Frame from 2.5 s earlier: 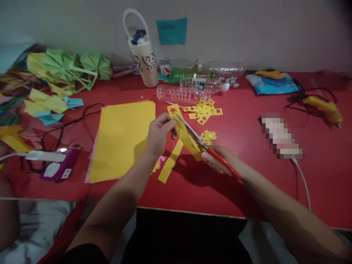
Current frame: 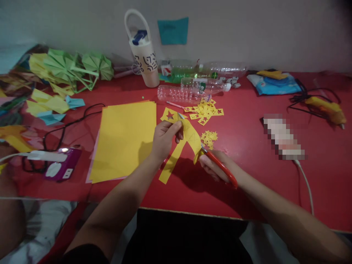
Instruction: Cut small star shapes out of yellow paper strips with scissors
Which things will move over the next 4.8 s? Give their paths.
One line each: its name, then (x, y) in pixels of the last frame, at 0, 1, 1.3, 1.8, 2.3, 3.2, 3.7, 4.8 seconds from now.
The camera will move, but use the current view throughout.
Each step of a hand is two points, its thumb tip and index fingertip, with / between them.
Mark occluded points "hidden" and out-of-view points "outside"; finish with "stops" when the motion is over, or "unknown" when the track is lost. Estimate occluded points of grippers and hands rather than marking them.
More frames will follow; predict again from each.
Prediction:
yellow paper strip with star cutout: (189, 131) (176, 128) (169, 131) (165, 134) (165, 134) (162, 135) (159, 137) (161, 135)
left hand: (181, 121)/(181, 135) (175, 116)/(172, 127) (174, 114)/(170, 121) (176, 121)/(174, 123) (177, 123)/(173, 125) (177, 125)/(173, 127) (175, 128)/(171, 130) (174, 123)/(169, 125)
right hand: (194, 156)/(206, 165) (195, 155)/(210, 163) (196, 156)/(211, 162) (199, 159)/(214, 163) stops

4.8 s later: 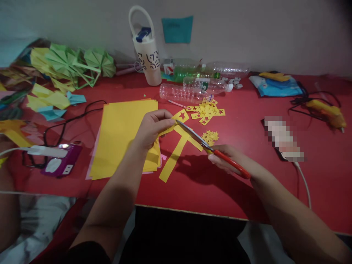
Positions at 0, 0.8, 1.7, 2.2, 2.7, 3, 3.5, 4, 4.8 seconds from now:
red-handled scissors: (210, 149) (207, 147) (206, 149) (208, 148) (209, 147) (208, 147) (211, 142) (209, 145) (209, 148)
yellow paper strip with star cutout: (163, 133) (178, 133) (179, 133) (177, 133) (170, 128) (166, 132) (178, 117) (171, 110) (168, 114)
left hand: (176, 122)/(171, 124) (186, 119)/(175, 127) (185, 118)/(175, 127) (182, 118)/(174, 126) (180, 117)/(174, 120) (179, 117)/(173, 120) (181, 116)/(180, 130) (171, 103)/(174, 123) (180, 119)/(174, 129)
right hand: (202, 159)/(217, 162) (201, 155)/(211, 164) (196, 156)/(212, 164) (198, 156)/(214, 163) (197, 154)/(215, 162) (196, 158)/(214, 162) (204, 147)/(212, 159) (199, 153)/(215, 161) (202, 157)/(214, 162)

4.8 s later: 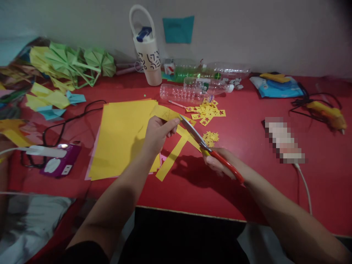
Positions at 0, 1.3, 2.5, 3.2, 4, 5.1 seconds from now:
yellow paper strip with star cutout: (169, 114) (169, 115) (168, 116) (168, 121) (168, 120) (171, 107)
left hand: (180, 120)/(175, 130) (178, 123)/(175, 124) (180, 119)/(178, 127) (181, 120)/(181, 130) (180, 120)/(179, 131) (174, 113)/(171, 123)

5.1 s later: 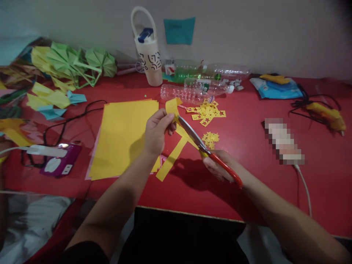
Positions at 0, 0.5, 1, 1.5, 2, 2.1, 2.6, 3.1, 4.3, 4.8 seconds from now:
yellow paper strip with star cutout: (172, 108) (176, 110) (178, 111) (179, 112) (179, 112) (179, 112) (179, 113) (178, 113) (175, 112) (174, 112)
left hand: (174, 114)/(172, 124) (176, 116)/(173, 123) (178, 120)/(174, 126) (178, 121)/(175, 126) (177, 121)/(175, 126) (177, 122)/(174, 126) (177, 122)/(174, 126) (175, 120)/(173, 125) (183, 124)/(179, 123) (182, 123)/(179, 123)

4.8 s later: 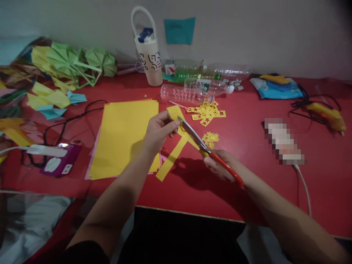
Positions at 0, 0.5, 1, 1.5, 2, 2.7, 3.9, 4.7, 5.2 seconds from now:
yellow paper strip with star cutout: (174, 112) (174, 112) (180, 111) (183, 115) (184, 117) (187, 115) (188, 120) stops
left hand: (182, 123)/(179, 123) (182, 123)/(179, 124) (176, 121)/(171, 123) (175, 122)/(171, 122) (175, 125)/(171, 125) (177, 119)/(176, 124) stops

